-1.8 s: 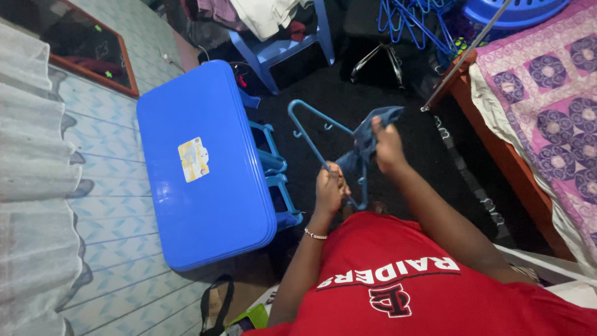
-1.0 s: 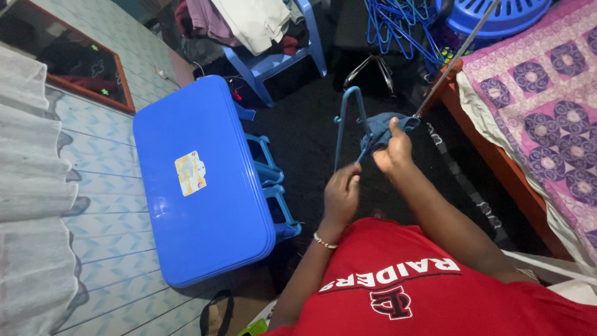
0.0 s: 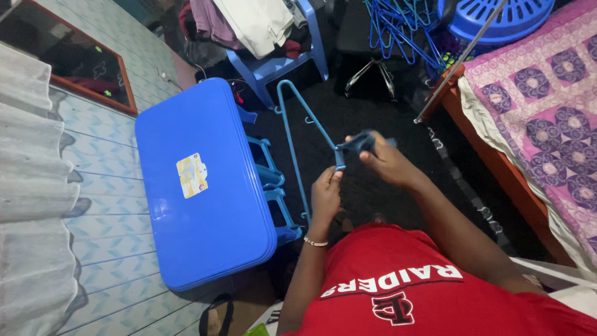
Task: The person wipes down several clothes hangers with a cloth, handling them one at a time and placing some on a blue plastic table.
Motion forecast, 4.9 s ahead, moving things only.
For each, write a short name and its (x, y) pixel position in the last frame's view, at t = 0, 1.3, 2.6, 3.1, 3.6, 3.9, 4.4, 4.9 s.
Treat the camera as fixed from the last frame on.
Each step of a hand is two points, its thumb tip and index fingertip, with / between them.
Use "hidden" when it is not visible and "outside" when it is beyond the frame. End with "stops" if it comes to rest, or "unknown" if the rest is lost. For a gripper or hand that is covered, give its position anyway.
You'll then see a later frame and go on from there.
light blue plastic hanger: (312, 154) (340, 166) (365, 176) (294, 183) (222, 238) (239, 206) (298, 130) (374, 87)
dark blue cloth: (363, 144) (364, 153) (392, 134) (357, 161) (263, 190) (241, 223) stops
left hand: (339, 170)/(340, 165) (359, 187)/(356, 185) (368, 205)/(368, 198) (282, 202)/(284, 205) (248, 254)/(251, 250) (246, 222)/(246, 217) (286, 139)/(295, 141) (358, 78)/(358, 77)
right hand: (364, 150)/(361, 149) (364, 144)/(357, 143) (406, 120)/(405, 109) (358, 148)/(355, 149) (277, 198)/(270, 188) (277, 194)/(269, 181) (350, 146)/(355, 119) (409, 103)/(406, 108)

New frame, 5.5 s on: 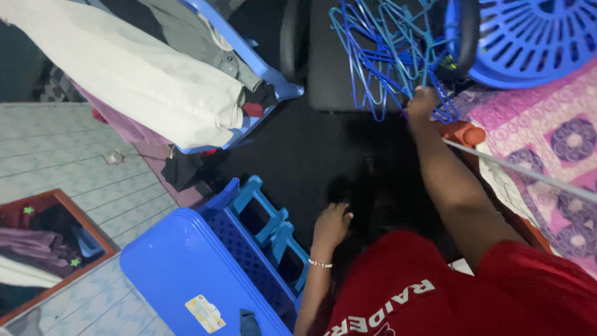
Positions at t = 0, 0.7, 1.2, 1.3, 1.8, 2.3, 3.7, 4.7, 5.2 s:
light blue plastic hanger: (418, 47) (413, 30) hidden hidden hidden hidden hidden hidden hidden
left hand: (350, 213)/(345, 202) (336, 207)/(331, 198) (331, 262)/(327, 253) (330, 293)/(325, 283) outside outside outside outside outside
right hand: (422, 74)/(421, 79) (391, 104)/(392, 100) (363, 215)/(362, 216) (348, 228)/(353, 234) (320, 309)/(321, 307) outside outside outside (303, 333)/(299, 334)

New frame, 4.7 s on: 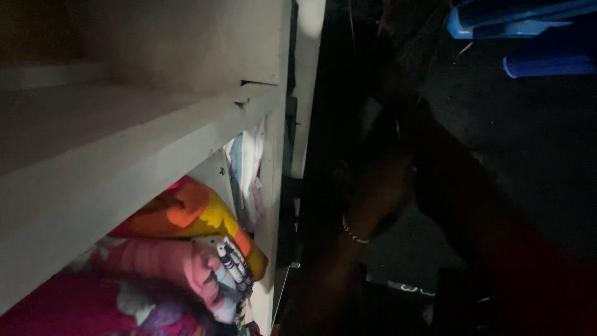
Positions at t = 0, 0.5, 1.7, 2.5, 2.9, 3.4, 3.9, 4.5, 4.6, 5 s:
left hand: (418, 166)/(416, 161) (400, 211)/(403, 212) outside outside outside outside outside outside outside outside
right hand: (367, 82)/(370, 66) (352, 155)/(351, 143) outside outside outside outside outside outside outside outside

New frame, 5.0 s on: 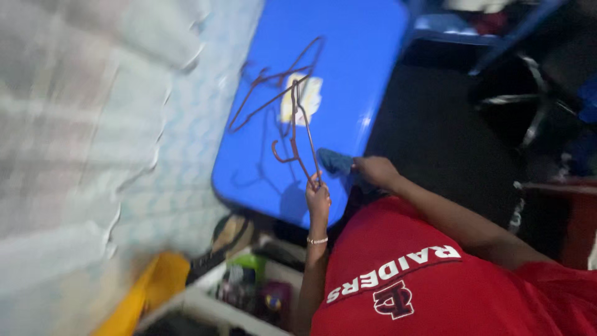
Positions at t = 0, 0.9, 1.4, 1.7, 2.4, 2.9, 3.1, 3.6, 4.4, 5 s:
dark blue cloth: (338, 163) (411, 195) (418, 215) (399, 220) (399, 237) (398, 242) (401, 240) (405, 232) (455, 185) (464, 174)
brown plastic hanger: (300, 138) (446, 157) (500, 181) (469, 179) (483, 211) (482, 217) (488, 213) (475, 200) (508, 159) (512, 152)
left hand: (325, 184)/(320, 173) (421, 206)/(425, 192) (469, 239)/(468, 217) (440, 241)/(443, 218) (445, 263)/(449, 237) (440, 264)/(445, 239) (442, 263)/(447, 235) (433, 241)/(434, 224) (475, 192)/(476, 192) (481, 187)/(483, 185)
right hand: (355, 169)/(359, 167) (447, 211)/(435, 199) (452, 228)/(444, 215) (431, 231)/(433, 216) (433, 245)/(438, 233) (434, 253)/(437, 240) (436, 248)/(439, 235) (449, 243)/(449, 230) (510, 187)/(508, 180) (525, 180)/(521, 169)

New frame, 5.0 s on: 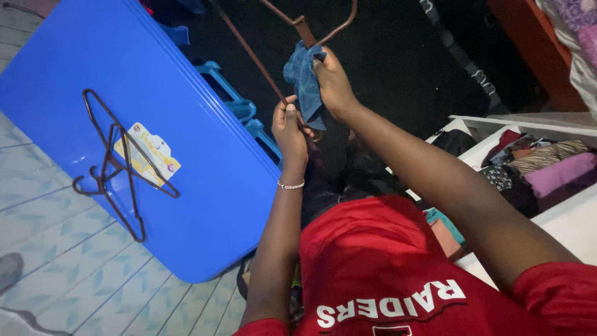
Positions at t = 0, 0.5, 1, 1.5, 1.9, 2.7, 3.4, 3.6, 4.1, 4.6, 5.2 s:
dark blue cloth: (305, 79) (308, 85) (309, 88) (315, 96) (309, 95) (316, 101) (325, 108) (322, 114) (330, 143) (326, 129) (344, 55)
brown plastic hanger: (284, 45) (288, 55) (291, 58) (301, 62) (295, 61) (302, 74) (309, 73) (294, 81) (306, 139) (281, 145) (299, 110)
left hand: (291, 104)/(296, 97) (293, 106)/(298, 99) (292, 107)/(297, 99) (293, 112)/(298, 103) (294, 116)/(299, 107) (298, 120)/(301, 111) (311, 125)/(313, 116) (308, 128)/(298, 116) (311, 138)/(309, 134) (266, 128)/(264, 126) (284, 123)/(284, 117)
right hand: (315, 61)/(304, 54) (318, 65)/(308, 61) (320, 67)/(310, 62) (327, 80)/(317, 74) (323, 83)/(314, 77) (325, 84)/(316, 81) (340, 94)/(330, 85) (328, 98)/(320, 98) (329, 140)/(328, 136) (334, 126)/(334, 123) (375, 29)/(355, 27)

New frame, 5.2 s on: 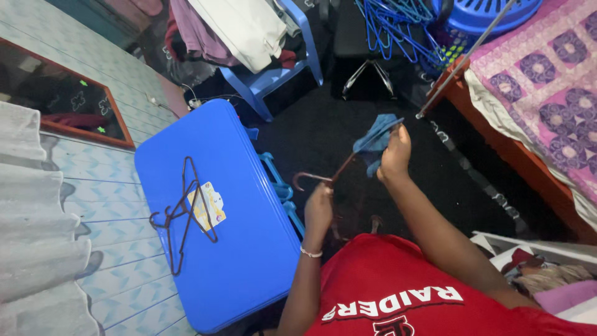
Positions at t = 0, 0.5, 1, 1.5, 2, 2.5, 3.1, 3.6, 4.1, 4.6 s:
dark blue cloth: (376, 140) (347, 159) (326, 181) (334, 182) (345, 166) (344, 165) (337, 176) (332, 185) (341, 176) (343, 182)
brown plastic hanger: (341, 177) (332, 192) (313, 186) (285, 190) (302, 214) (325, 218) (327, 187) (323, 193) (326, 187) (327, 185)
left hand: (328, 188)/(329, 185) (336, 182)/(337, 187) (308, 173)/(312, 174) (246, 183)/(233, 176) (332, 187)/(331, 184) (330, 180)/(329, 176) (320, 174)/(315, 159) (314, 183)/(307, 170) (342, 212)/(339, 203) (343, 213)/(343, 203)
right hand: (397, 124)/(383, 123) (362, 138)/(349, 143) (335, 177)/(330, 173) (343, 183)/(340, 180) (360, 147)/(356, 154) (356, 159)/(351, 148) (337, 181)/(330, 172) (340, 193)/(335, 184) (347, 178)/(350, 178) (349, 190)/(356, 186)

